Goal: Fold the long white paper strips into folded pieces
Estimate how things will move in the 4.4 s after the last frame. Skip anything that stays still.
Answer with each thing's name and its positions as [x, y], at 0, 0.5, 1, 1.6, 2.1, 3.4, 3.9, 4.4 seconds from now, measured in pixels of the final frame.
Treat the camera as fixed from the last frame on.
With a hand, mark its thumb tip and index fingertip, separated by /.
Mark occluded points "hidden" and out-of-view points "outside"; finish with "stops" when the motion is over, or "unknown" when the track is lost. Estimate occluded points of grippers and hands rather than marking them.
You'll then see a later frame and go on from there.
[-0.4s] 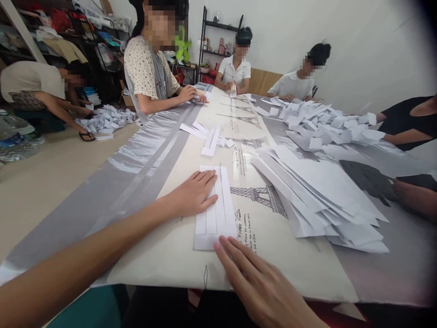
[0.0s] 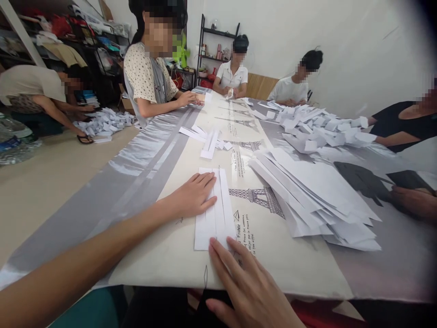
left hand: [217, 198]/[217, 181] [218, 198]/[226, 179] [222, 206]/[227, 210] [220, 248]/[219, 254] [218, 244]/[216, 256] [226, 286]/[235, 253] [219, 284]/[231, 257] [219, 279]/[228, 253]
right hand: [209, 304]/[211, 252] [221, 292]/[211, 251] [227, 250]/[223, 244] [238, 253]/[234, 245] [239, 243]/[240, 255] [238, 239]/[240, 251] [239, 238]/[243, 248] [245, 278]/[233, 254]

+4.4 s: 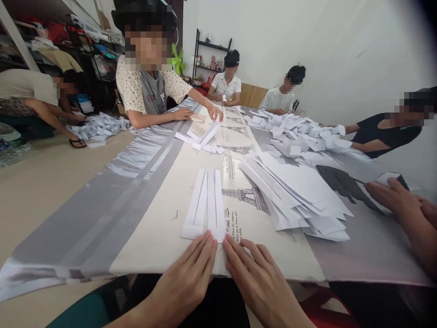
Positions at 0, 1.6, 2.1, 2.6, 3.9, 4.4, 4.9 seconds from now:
folded white paper strip with end tab: [216, 205] [221, 228] [225, 230] [230, 228] [191, 142] stops
long white paper sheet: hidden [350, 161] [350, 161] [350, 161] [315, 178] [322, 185] [325, 175]
right hand: [232, 263]/[222, 243] [240, 279]/[237, 269] [250, 269]/[245, 271] [262, 256]/[254, 261] [310, 185]/[313, 181] [322, 183]/[332, 187] [331, 169]/[330, 164]

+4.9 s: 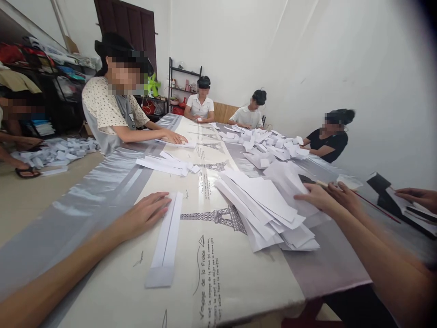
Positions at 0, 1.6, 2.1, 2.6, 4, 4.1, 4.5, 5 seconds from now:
long white paper sheet: [290, 189] [257, 200] [271, 200] [260, 198] [270, 198] [268, 199] [262, 196] [259, 191]
stack of white paper sheets: [263, 209] [262, 217] [273, 216] [268, 215] [275, 221] [275, 222] [265, 224] [264, 220]
left hand: [166, 209]/[172, 201] [243, 191]/[238, 190] [260, 192]/[251, 191] [246, 194]/[246, 194] [256, 208]/[256, 214] [253, 205]/[253, 210] [245, 201]/[239, 197] [247, 211]/[242, 217]
right hand: [294, 182]/[293, 178] [250, 197]/[253, 195] [266, 197]/[264, 192] [257, 195]/[259, 184] [273, 192]/[272, 196] [272, 192]/[270, 194] [265, 190]/[267, 197] [263, 183]/[261, 189]

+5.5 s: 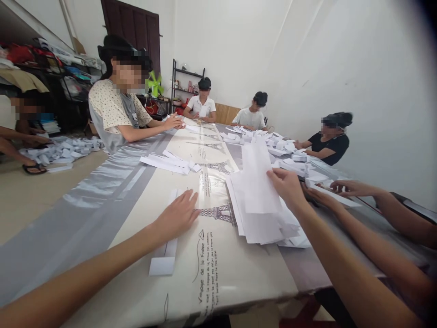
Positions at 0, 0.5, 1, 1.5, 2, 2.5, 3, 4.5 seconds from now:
folded white paper strip with end tab: [168, 232] [121, 226] [117, 227] stops
long white paper sheet: [259, 176] [185, 206] [181, 209] [178, 210] [182, 223] [175, 218] [170, 214] [181, 202]
left hand: [200, 210]/[199, 197] [151, 205]/[156, 185] [177, 195]/[179, 202] [174, 197]/[176, 206] [178, 203]/[181, 197] [166, 189]/[164, 185] [147, 173]/[147, 179] [164, 211]/[163, 225]
right hand: [268, 172]/[263, 175] [193, 199]/[194, 186] [191, 198]/[194, 192] [181, 204]/[179, 202] [177, 205]/[175, 209] [169, 212]/[161, 224] [170, 215]/[162, 232] [212, 183]/[218, 197]

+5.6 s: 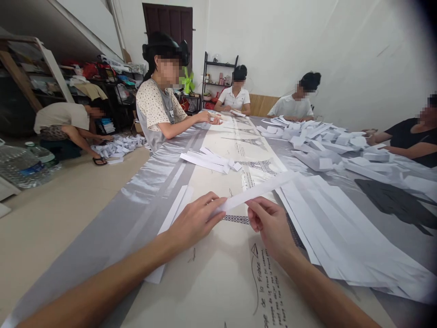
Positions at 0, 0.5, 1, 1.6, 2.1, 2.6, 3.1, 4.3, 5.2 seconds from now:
long white paper sheet: [251, 193] [225, 201] [230, 216] [234, 217] [239, 212] [227, 248] [223, 259] [248, 267] [212, 203]
left hand: [224, 213]/[230, 203] [230, 209]/[225, 206] [233, 220]/[216, 234] [233, 235]/[225, 236] [228, 234]/[230, 228] [233, 226]/[218, 233] [230, 209]/[218, 227] [236, 220]/[229, 231] [186, 167]/[185, 170]
right hand: [247, 199]/[249, 213] [231, 193]/[229, 196] [241, 192]/[245, 211] [256, 185]/[255, 202] [263, 183]/[260, 195] [241, 195]/[244, 211] [243, 194]/[242, 216] [234, 197]/[234, 209] [231, 230]/[223, 221]

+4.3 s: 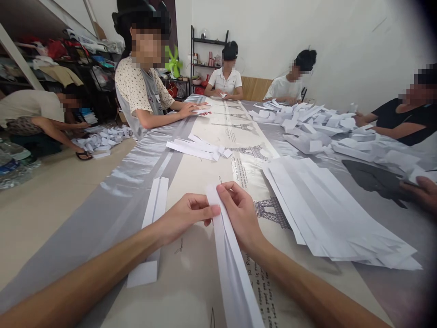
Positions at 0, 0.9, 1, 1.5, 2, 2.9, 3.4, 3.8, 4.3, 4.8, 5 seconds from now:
long white paper sheet: [231, 255] [196, 192] [195, 190] [192, 185] [190, 178] [190, 201] [193, 202] [191, 202] stops
left hand: [220, 208]/[214, 219] [166, 155]/[166, 158] [163, 154]/[162, 157] [154, 152]/[152, 153] [156, 156]/[154, 152] [188, 208]/[190, 208] [194, 206]/[202, 207] [193, 206]/[198, 212] [189, 205]/[200, 214] [186, 208]/[198, 211] [184, 207]/[201, 209]
right hand: [218, 185]/[219, 197] [216, 219]/[208, 210] [214, 219]/[206, 204] [214, 209]/[213, 181] [222, 195]/[217, 186] [218, 224]/[213, 223] [221, 220]/[213, 215] [224, 214]/[214, 215] [232, 224]/[218, 228] [235, 221]/[218, 220] [237, 223]/[218, 218]

